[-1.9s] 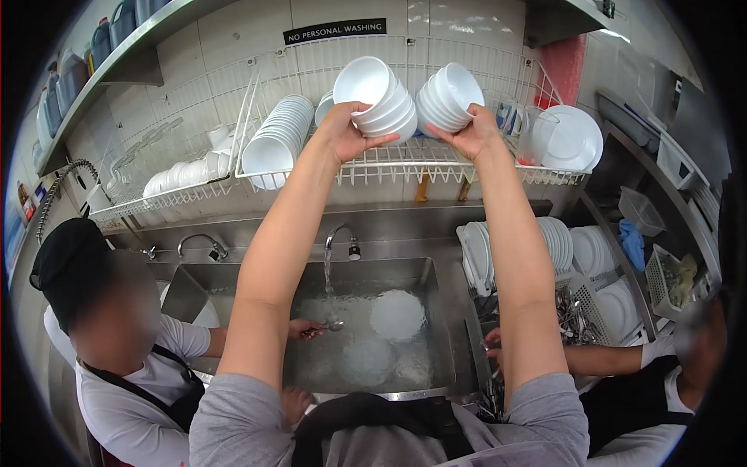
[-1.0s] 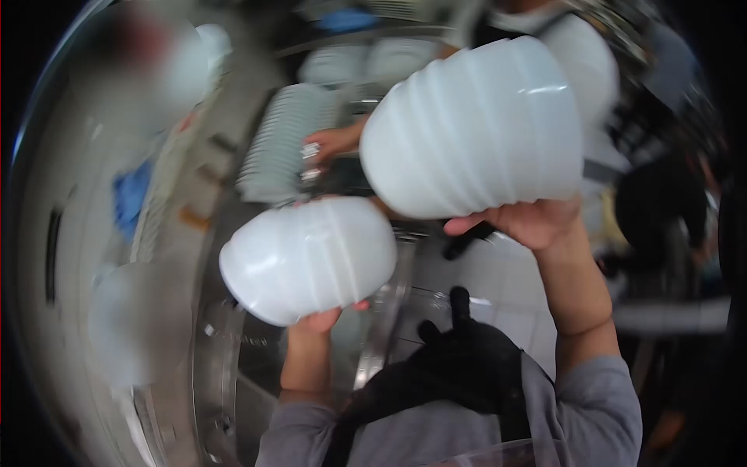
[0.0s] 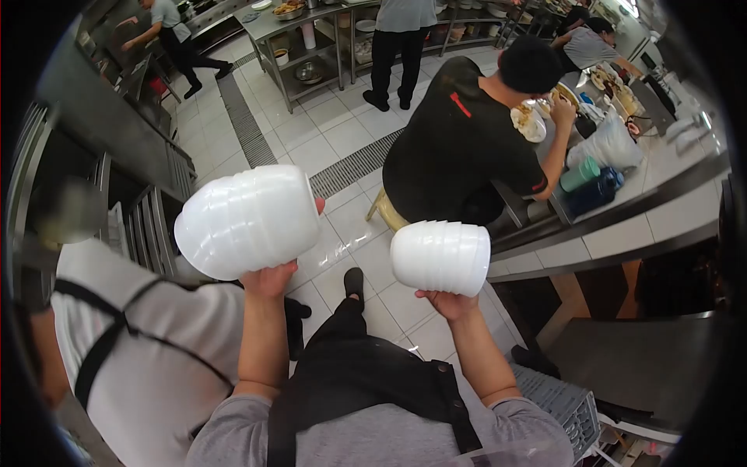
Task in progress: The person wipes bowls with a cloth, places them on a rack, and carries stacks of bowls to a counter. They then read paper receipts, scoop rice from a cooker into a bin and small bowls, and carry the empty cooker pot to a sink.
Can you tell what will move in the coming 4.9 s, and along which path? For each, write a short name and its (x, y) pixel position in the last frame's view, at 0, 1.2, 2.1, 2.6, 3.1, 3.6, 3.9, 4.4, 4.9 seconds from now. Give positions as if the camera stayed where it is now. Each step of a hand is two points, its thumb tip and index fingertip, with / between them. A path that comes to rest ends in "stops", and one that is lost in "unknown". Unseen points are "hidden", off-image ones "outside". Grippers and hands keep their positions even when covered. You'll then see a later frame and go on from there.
stack of white bowls: (247, 222) (330, 27) (500, 4) (538, 9) (539, 0) (544, 8) (568, 19) (602, 43) (626, 75)
stack of white bowls: (440, 257) (388, 28) (527, 35) (540, 34) (555, 24) (570, 27) (581, 35) (600, 45) (622, 76)
left hand: (236, 214)/(274, 186) (319, 25)/(331, 29) (494, 4)/(504, 11) (534, 9)/(541, 16) outside/(539, 3) (539, 6)/(543, 10) (563, 19)/(566, 21) (599, 43)/(601, 46) (624, 75)/(625, 79)
right hand: (471, 257)/(439, 241) (398, 34)/(387, 28) (529, 36)/(528, 38) (541, 35)/(539, 35) (559, 27)/(554, 24) (573, 28)/(571, 29) (583, 36)/(581, 37) (601, 45)/(599, 47) (621, 74)/(621, 78)

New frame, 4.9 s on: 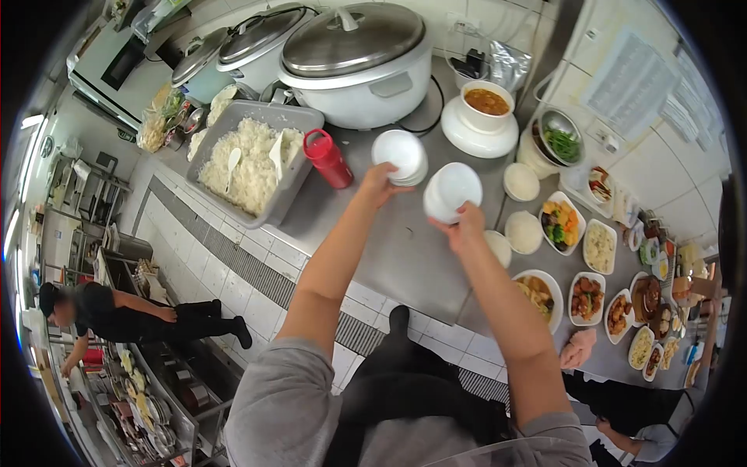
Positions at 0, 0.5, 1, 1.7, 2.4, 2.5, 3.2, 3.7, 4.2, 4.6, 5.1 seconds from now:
stack of white bowls: (399, 158) (419, 136) stops
stack of white bowls: (452, 194) (460, 159) stops
left hand: (395, 168)/(398, 158) (412, 147)/(413, 140) (462, 253)/(452, 239) outside/(529, 465) (593, 416)/(590, 415) (593, 415)/(591, 413) (588, 458)/(586, 457) (633, 425)/(631, 424) (643, 420)/(639, 420) (632, 430)/(629, 430) unknown
right hand: (458, 208)/(455, 198) (467, 164)/(478, 170) (471, 372)/(460, 364) (519, 466)/(520, 461) outside outside unknown

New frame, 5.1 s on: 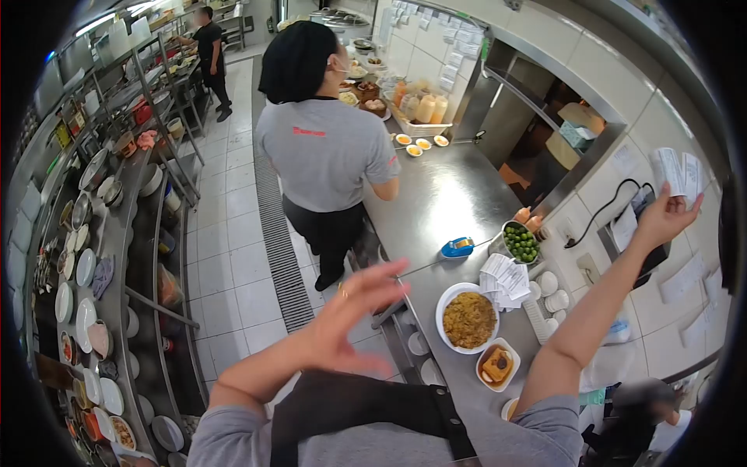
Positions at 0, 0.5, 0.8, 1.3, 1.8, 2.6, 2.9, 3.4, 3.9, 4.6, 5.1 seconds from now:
paper receipt: (668, 170) (277, 192) (189, 181) (154, 200) (119, 181) (147, 124) (197, 106) (230, 100) (254, 97) (249, 89) (247, 83)
paper receipt: (691, 177) (257, 221) (189, 212) (158, 203) (138, 177) (162, 112) (211, 91) (276, 67) (357, 17) (395, 3) hidden
left hand: (387, 361)/(391, 296) (135, 327)/(88, 249) (91, 253)/(66, 218) (142, 203)/(155, 211) (118, 183)/(102, 191) (146, 131)/(143, 123) (193, 114)/(195, 106) (186, 155)/(185, 158) (253, 95)/(254, 94) (247, 101)/(246, 103) (247, 82)/(247, 83)
right hand: (663, 183)/(694, 194) (276, 233)/(269, 219) (201, 219)/(192, 203) (168, 201)/(153, 196) (145, 173)/(134, 173) (165, 115)/(165, 108) (213, 93)/(215, 88) (277, 68)/(279, 65) (360, 18)/(359, 17) (396, 2)/(397, 1) (296, 29)/(296, 27)

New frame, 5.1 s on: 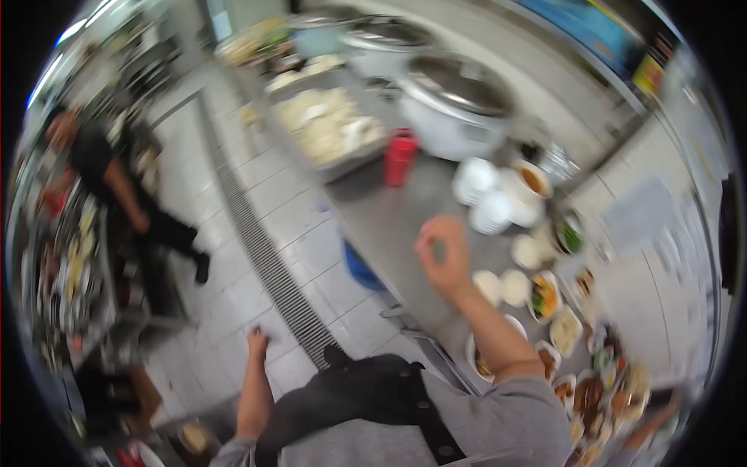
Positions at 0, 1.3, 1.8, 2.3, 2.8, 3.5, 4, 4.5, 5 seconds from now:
red water bottle: (399, 158) (399, 158) (399, 158) (413, 158) (449, 163) stops
large white rice paddle: hidden (353, 136) (353, 136) (353, 136) (353, 136) (371, 128) (375, 118) (370, 144) (344, 138)
small white rice paddle: hidden (307, 118) (307, 118) (307, 118) (307, 118) (307, 118) (302, 94) (315, 74) (314, 75)
left hand: (265, 337)/(259, 325) (154, 227)/(155, 223) (257, 82)/(258, 85) (278, 81)/(276, 78) (272, 83)/(265, 79) (296, 98)/(289, 95) (286, 97)/(294, 91) (297, 75)/(303, 70) (298, 79)/(306, 72)
right hand: (429, 247)/(433, 237) (258, 197)/(263, 192) (297, 141)/(303, 143) (395, 168)/(416, 171) (378, 129)/(391, 128) (370, 125)/(375, 107) (360, 115)/(374, 113) (357, 134)/(380, 129) (326, 132)/(352, 120)

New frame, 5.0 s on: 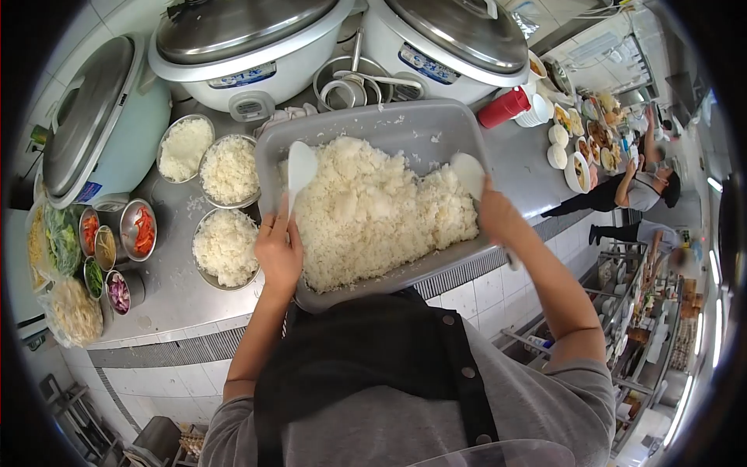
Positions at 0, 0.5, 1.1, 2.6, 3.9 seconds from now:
large white rice paddle: (480, 193) (440, 207) (437, 167) outside (480, 3)
small white rice paddle: (296, 181) (298, 184) (298, 184) (324, 176) (324, 176)
large steel rice cooker lid: (455, 26) (455, 26) (455, 26) outside outside
left hand: (291, 221)/(287, 197) (292, 217)/(287, 194) (291, 218)/(284, 201) (291, 214)/(286, 208) (391, 102)/(378, 81)
right hand: (481, 213)/(481, 173) (437, 213)/(445, 185) (437, 183)/(440, 152) outside (492, 7)/(490, 7)

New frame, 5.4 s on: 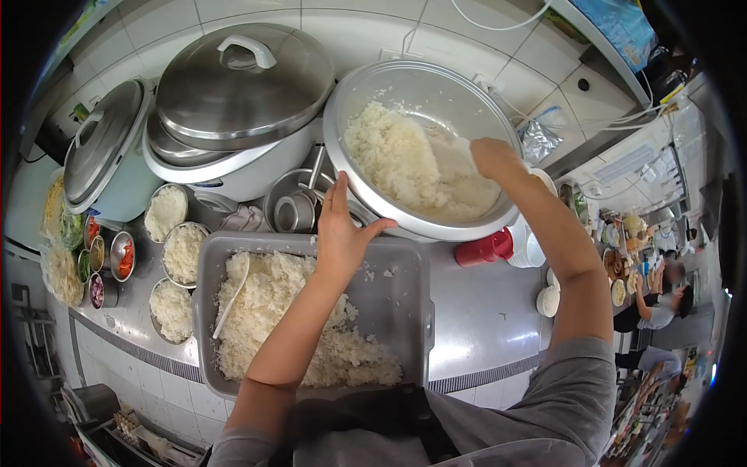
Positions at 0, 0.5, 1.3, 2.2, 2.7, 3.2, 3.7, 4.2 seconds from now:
large white rice paddle: (469, 154) (469, 163) (468, 176) (491, 138) (471, 158) (455, 153) (450, 132) (402, 140)
left hand: (393, 225)/(344, 176) (375, 220)/(342, 177) (358, 211)/(344, 174) (337, 233)/(323, 196) (206, 343)/(187, 328) (221, 344)/(197, 324) stops
right hand: (485, 159)/(482, 158) (499, 137)/(499, 133) (474, 188)/(479, 183) (515, 156)/(512, 152) (486, 167)/(482, 161) (478, 164)/(472, 157) (470, 151)/(468, 136) (416, 155)/(407, 141)

